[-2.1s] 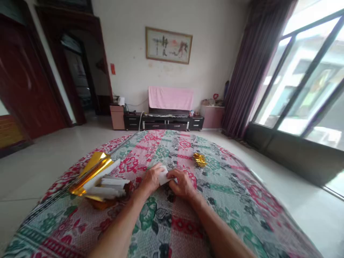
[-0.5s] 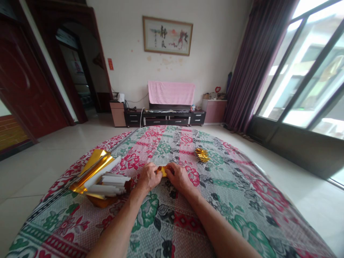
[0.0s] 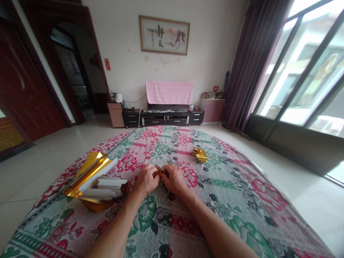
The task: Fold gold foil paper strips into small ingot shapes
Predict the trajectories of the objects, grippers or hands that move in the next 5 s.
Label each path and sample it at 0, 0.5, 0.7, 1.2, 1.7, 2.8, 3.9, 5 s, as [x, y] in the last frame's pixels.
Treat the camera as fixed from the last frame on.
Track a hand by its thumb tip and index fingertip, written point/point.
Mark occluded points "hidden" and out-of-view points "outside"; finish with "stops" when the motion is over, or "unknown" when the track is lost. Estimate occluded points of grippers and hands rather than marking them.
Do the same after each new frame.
small gold foil sheet with white back: [160, 171] [162, 164] [163, 167] [165, 167] [165, 167] [166, 167] [165, 164] [167, 161]
left hand: [157, 174]/[159, 174] [159, 164]/[155, 156] [160, 165]/[156, 155] [161, 164]/[159, 155] [160, 163]/[161, 169] [161, 163]/[162, 164] [159, 160]/[161, 159] [161, 158]/[162, 159]
right hand: [164, 174]/[163, 173] [165, 166]/[164, 165] [166, 165]/[164, 162] [169, 164]/[166, 164] [170, 163]/[167, 166] [171, 163]/[168, 163] [170, 164]/[170, 160] [164, 167]/[166, 159]

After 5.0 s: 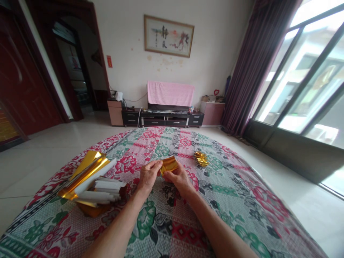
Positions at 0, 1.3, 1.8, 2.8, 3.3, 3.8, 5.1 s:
small gold foil sheet with white back: [169, 165] [167, 166] [170, 170] [169, 172] stops
left hand: [162, 161]/[163, 162] [161, 162]/[161, 161] [164, 166]/[165, 166] [165, 174]/[169, 172] [163, 178]/[169, 178] [166, 177]/[168, 179] [163, 170]/[168, 168]
right hand: [165, 171]/[167, 163] [177, 165]/[174, 162] [176, 167]/[179, 159] [179, 175]/[173, 174] [178, 175]/[174, 175] [175, 176]/[172, 180] [173, 181]/[171, 182]

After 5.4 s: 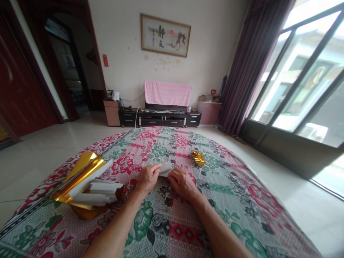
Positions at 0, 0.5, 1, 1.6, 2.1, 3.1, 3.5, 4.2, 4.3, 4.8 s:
left hand: [158, 169]/[162, 167] [153, 170]/[159, 168] [160, 174]/[158, 179] [158, 177]/[161, 174] [160, 170]/[160, 173] [162, 166]/[157, 157] [159, 166]/[154, 152] [162, 166]/[161, 163] [161, 165]/[160, 160] [162, 167]/[162, 167]
right hand: [170, 176]/[169, 180] [168, 176]/[166, 179] [170, 175]/[169, 179] [172, 170]/[171, 175] [173, 167]/[173, 162] [169, 168]/[168, 164] [166, 171]/[169, 159] [170, 167]/[168, 171] [170, 167]/[168, 172] [169, 169]/[166, 166]

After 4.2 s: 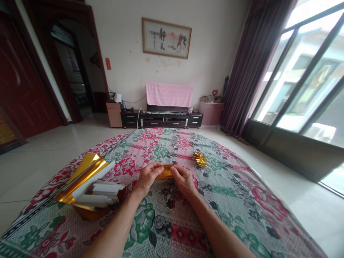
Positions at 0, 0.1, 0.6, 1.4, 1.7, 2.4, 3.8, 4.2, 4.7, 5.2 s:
left hand: [163, 167]/[162, 164] [163, 167]/[162, 162] [163, 168]/[164, 169] [164, 170]/[164, 169] [164, 171]/[165, 169] [164, 173]/[168, 170] [162, 173]/[168, 172] [163, 173]/[165, 164] [164, 171]/[167, 170] [163, 170]/[167, 170]

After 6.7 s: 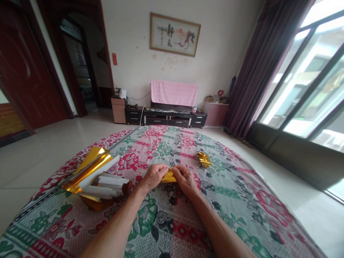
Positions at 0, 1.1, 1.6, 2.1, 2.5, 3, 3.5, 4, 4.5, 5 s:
small gold foil sheet with white back: [169, 176] [169, 173] [169, 173] [169, 173] [168, 173] [168, 171] [170, 168] [171, 164] [170, 168] [170, 169]
left hand: [169, 169]/[172, 172] [167, 166]/[165, 173] [167, 165]/[167, 172] [167, 170]/[169, 165] [166, 167]/[168, 165] [166, 164]/[165, 171] [164, 165]/[164, 160] [165, 164]/[163, 155] [164, 175]/[170, 175] [166, 176]/[167, 180]
right hand: [174, 169]/[172, 173] [175, 169]/[170, 172] [173, 170]/[173, 175] [173, 169]/[174, 174] [173, 170]/[171, 173] [176, 168]/[176, 168] [181, 166]/[179, 166] [177, 168]/[175, 167] [178, 177]/[174, 175] [178, 178]/[176, 181]

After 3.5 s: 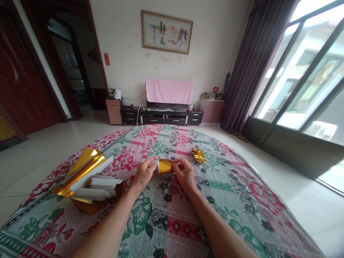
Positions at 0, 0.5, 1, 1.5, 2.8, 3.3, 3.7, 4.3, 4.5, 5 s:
left hand: [158, 163]/[158, 158] [158, 162]/[157, 154] [159, 173]/[165, 173] [160, 174]/[162, 177] [160, 170]/[159, 175] [160, 171]/[159, 175] [159, 171]/[157, 176] [159, 168]/[157, 174] stops
right hand: [174, 163]/[173, 163] [171, 165]/[169, 164] [172, 174]/[169, 173] [172, 175]/[171, 178] [169, 174]/[167, 173] [169, 174]/[168, 176] [170, 170]/[170, 176] [174, 167]/[171, 174] [176, 168]/[171, 173] [174, 168]/[171, 171]

